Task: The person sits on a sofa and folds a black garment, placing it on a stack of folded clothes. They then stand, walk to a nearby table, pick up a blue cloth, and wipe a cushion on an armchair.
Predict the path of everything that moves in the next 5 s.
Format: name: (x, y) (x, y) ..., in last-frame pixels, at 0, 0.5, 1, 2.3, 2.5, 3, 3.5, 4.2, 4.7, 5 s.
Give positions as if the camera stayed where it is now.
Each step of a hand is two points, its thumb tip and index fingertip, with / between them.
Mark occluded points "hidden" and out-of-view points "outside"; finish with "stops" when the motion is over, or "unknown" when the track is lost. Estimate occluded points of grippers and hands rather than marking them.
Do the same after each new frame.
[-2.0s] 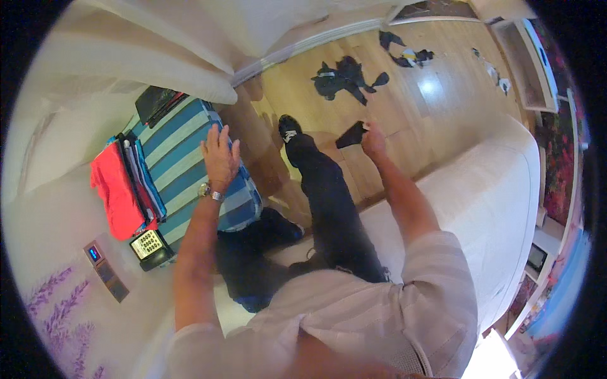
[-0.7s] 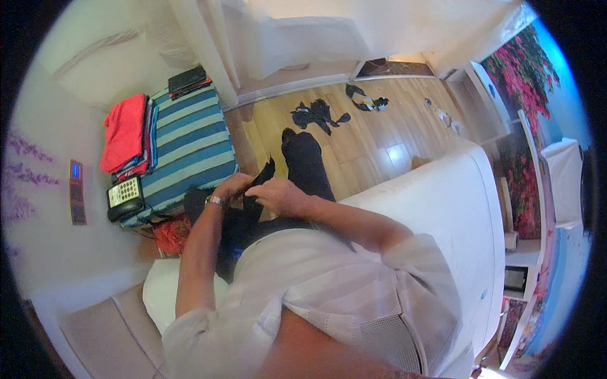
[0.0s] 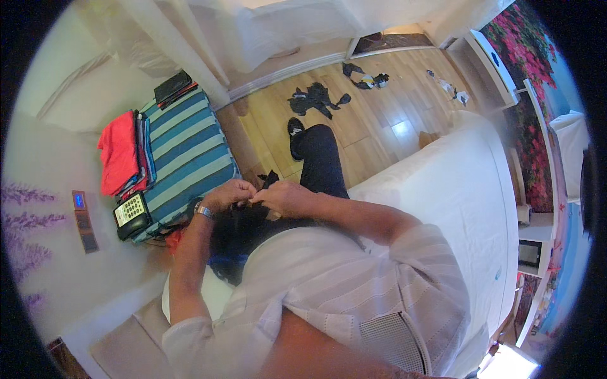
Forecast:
black plastic bag: (264, 188) (235, 180) (221, 180) (236, 152) (235, 156) (237, 171) (231, 173) (217, 169) (224, 180) (216, 174)
left hand: (255, 194)/(253, 201) (207, 132)/(208, 126) (178, 145)/(175, 133) (229, 156)/(222, 142) (223, 156)/(222, 151) (232, 151)/(220, 146) (206, 152)/(220, 164) (194, 154)/(208, 159) (200, 155)/(207, 156) (182, 155)/(188, 154)
right hand: (265, 206)/(257, 202) (265, 191)/(262, 182) (251, 174)/(250, 185) (226, 127)/(219, 129) (225, 120)/(219, 119) (208, 128)/(204, 125) (222, 137)/(216, 125) (227, 164)/(219, 152) (242, 177)/(234, 172) (264, 139)/(256, 133)

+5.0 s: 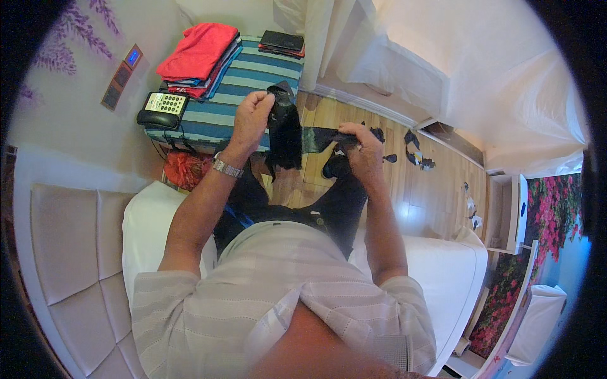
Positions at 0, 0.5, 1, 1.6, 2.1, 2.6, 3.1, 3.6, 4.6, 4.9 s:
black plastic bag: (286, 135) (295, 114) (301, 110) (299, 119) (307, 113) (304, 116) (306, 135) (302, 147) (298, 141) (298, 144)
left hand: (272, 97)/(275, 100) (277, 87)/(279, 89) (259, 69)/(264, 72) (264, 67)/(272, 71) (279, 67)/(286, 72) (245, 62)/(256, 64) (273, 118)/(283, 118) (259, 111)/(280, 118) (256, 116)/(264, 119) (250, 112)/(260, 116)
right hand: (345, 140)/(344, 131) (368, 127)/(366, 111) (376, 122)/(383, 110) (389, 120)/(392, 115) (327, 127)/(324, 121) (355, 122)/(345, 114) (356, 117)/(347, 113) (355, 118)/(346, 114) (347, 136)/(339, 133) (350, 129)/(345, 129)

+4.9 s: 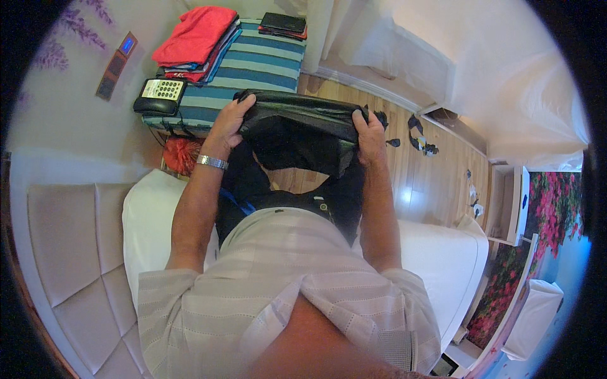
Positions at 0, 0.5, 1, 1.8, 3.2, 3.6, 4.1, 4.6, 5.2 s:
black plastic bag: (302, 128) (307, 137) (304, 129) (314, 123) (279, 119) (276, 108) (302, 94) (304, 95) (310, 99)
left hand: (251, 95)/(261, 100) (269, 118)/(276, 125) (260, 112)/(266, 113) (299, 136)/(295, 101) (281, 79)/(290, 82) (264, 66)/(272, 72) (256, 59)/(259, 70) (261, 59)/(264, 70) (283, 70)/(289, 70)
right hand: (356, 113)/(350, 112) (360, 109)/(354, 109) (352, 124)/(343, 125) (347, 114)/(343, 118) (316, 117)/(317, 103) (315, 108)/(313, 105) (362, 86)/(356, 91) (363, 90)/(359, 96) (353, 86)/(354, 80)

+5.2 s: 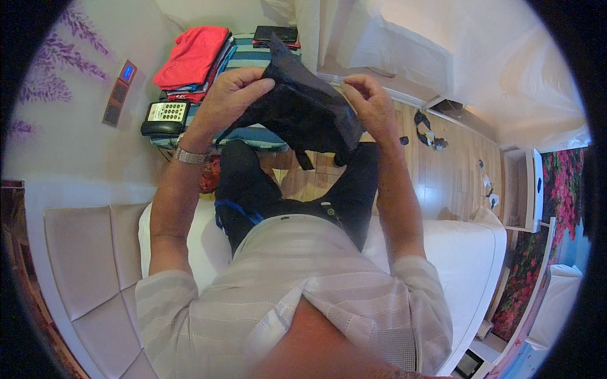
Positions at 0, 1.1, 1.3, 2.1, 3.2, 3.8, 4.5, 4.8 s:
black plastic bag: (302, 109) (283, 113) (284, 111) (272, 116) (285, 139) (283, 140) (287, 121) (285, 119)
left hand: (270, 85)/(277, 83) (243, 115)/(250, 72) (234, 106)/(239, 90) (229, 86)/(241, 83) (256, 77)/(280, 75) (291, 72)/(309, 72) (257, 92)/(279, 90) (274, 102)/(279, 93)
right hand: (344, 90)/(345, 83) (317, 70)/(319, 68) (317, 69)/(318, 69) (318, 78)/(311, 75) (316, 95)/(310, 94) (307, 97)/(295, 95) (313, 86)/(305, 85) (306, 88)/(299, 85)

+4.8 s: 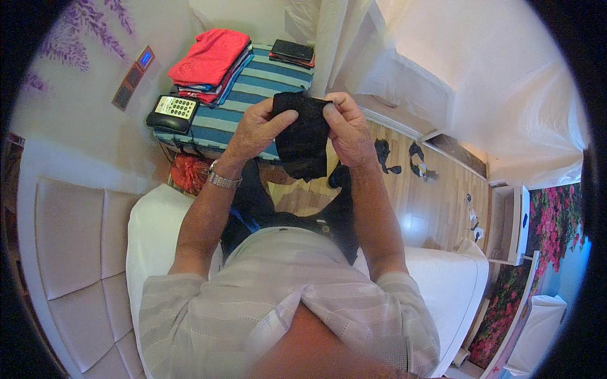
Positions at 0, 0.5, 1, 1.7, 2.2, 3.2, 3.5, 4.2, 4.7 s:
black plastic bag: (302, 134) (298, 134) (296, 125) (286, 111) (299, 127) (355, 106) (348, 113) (325, 109) (314, 98)
left hand: (295, 115)/(299, 108) (289, 109)/(299, 110) (288, 85)/(299, 87) (273, 55)/(287, 57) (311, 88)/(315, 88) (301, 175)/(301, 174) (296, 99)/(298, 82) (330, 85)/(335, 83) (322, 66)/(329, 69)
right hand: (327, 107)/(320, 103) (325, 110)/(323, 102) (312, 112)/(314, 98) (299, 150)/(303, 150) (327, 85)/(340, 58) (378, 9)/(381, 14) (344, 39)/(344, 38) (349, 101)/(341, 84) (310, 126)/(308, 112)

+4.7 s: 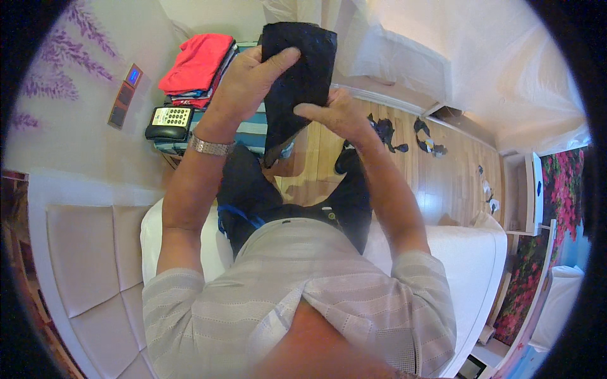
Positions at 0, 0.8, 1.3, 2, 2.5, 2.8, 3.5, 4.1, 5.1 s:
black plastic bag: (296, 85) (288, 81) (293, 99) (268, 161) (277, 141) (284, 131) (283, 128) (283, 126) (284, 120)
left hand: (295, 53)/(304, 55) (265, 35)/(278, 23) (274, 101)/(278, 85) (218, 190)/(256, 157) (252, 78)/(290, 94) (276, 88)/(287, 87) (279, 94)/(284, 93) (284, 103)/(286, 98) (258, 97)/(286, 99)
right hand: (298, 114)/(295, 101) (311, 155)/(301, 170) (328, 128)/(296, 135) (328, 98)/(323, 97) (294, 81)/(287, 78) (299, 86)/(295, 83) (310, 91)/(315, 72) (297, 103)/(295, 85) (294, 92)/(291, 88)

